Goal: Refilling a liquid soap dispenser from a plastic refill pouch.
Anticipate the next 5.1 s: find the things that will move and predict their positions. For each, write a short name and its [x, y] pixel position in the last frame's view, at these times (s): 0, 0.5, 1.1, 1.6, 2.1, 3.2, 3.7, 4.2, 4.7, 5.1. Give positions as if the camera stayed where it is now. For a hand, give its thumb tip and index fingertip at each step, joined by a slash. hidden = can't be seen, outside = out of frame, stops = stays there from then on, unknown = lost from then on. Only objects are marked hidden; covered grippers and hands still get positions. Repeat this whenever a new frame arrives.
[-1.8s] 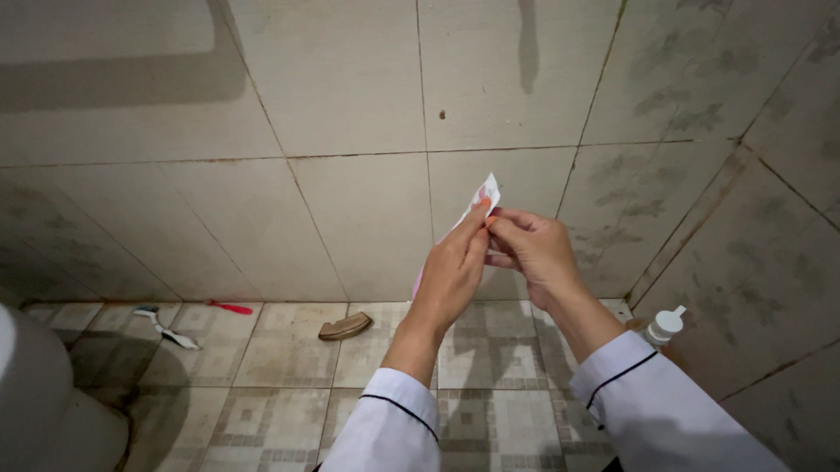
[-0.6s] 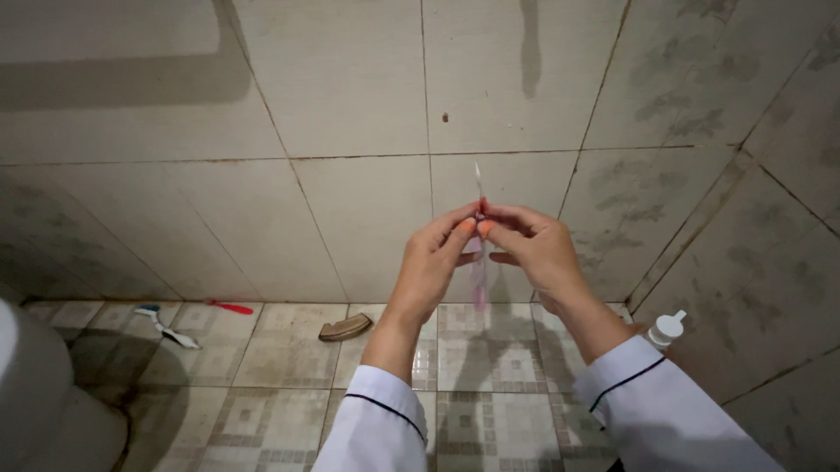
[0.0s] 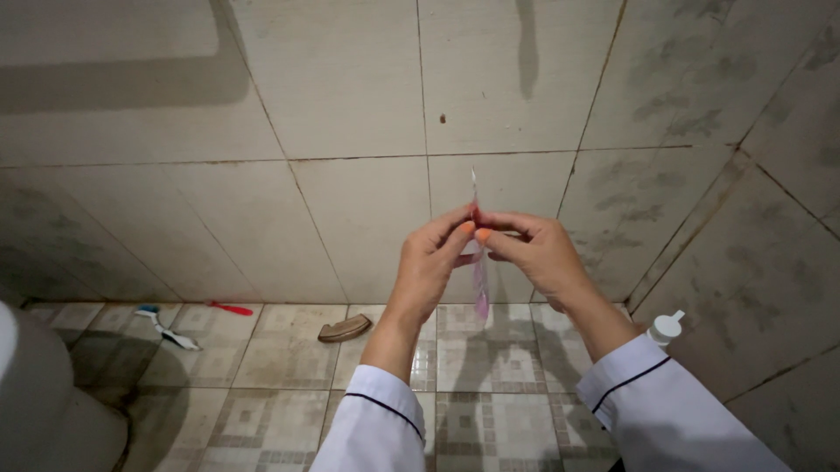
pink and white Bioré refill pouch: [479, 253] [473, 256] [488, 208] [500, 267] [508, 260] [536, 257] stops
left hand: [467, 224]/[476, 204] [475, 232]/[480, 212] [480, 237]/[484, 213] [467, 230]/[462, 205] [457, 220]/[464, 209] [486, 230]/[503, 232] [487, 227]/[503, 232] [484, 228]/[501, 232] [483, 230]/[498, 236] [483, 230]/[497, 240]
right hand: [485, 237]/[477, 216] [488, 229]/[479, 230] [493, 232]/[483, 234] [495, 218]/[484, 226] [539, 214]/[535, 213] [558, 199]/[556, 200] [559, 197]/[559, 199] [561, 198]/[565, 199] [565, 197]/[565, 196] [566, 194]/[570, 194]

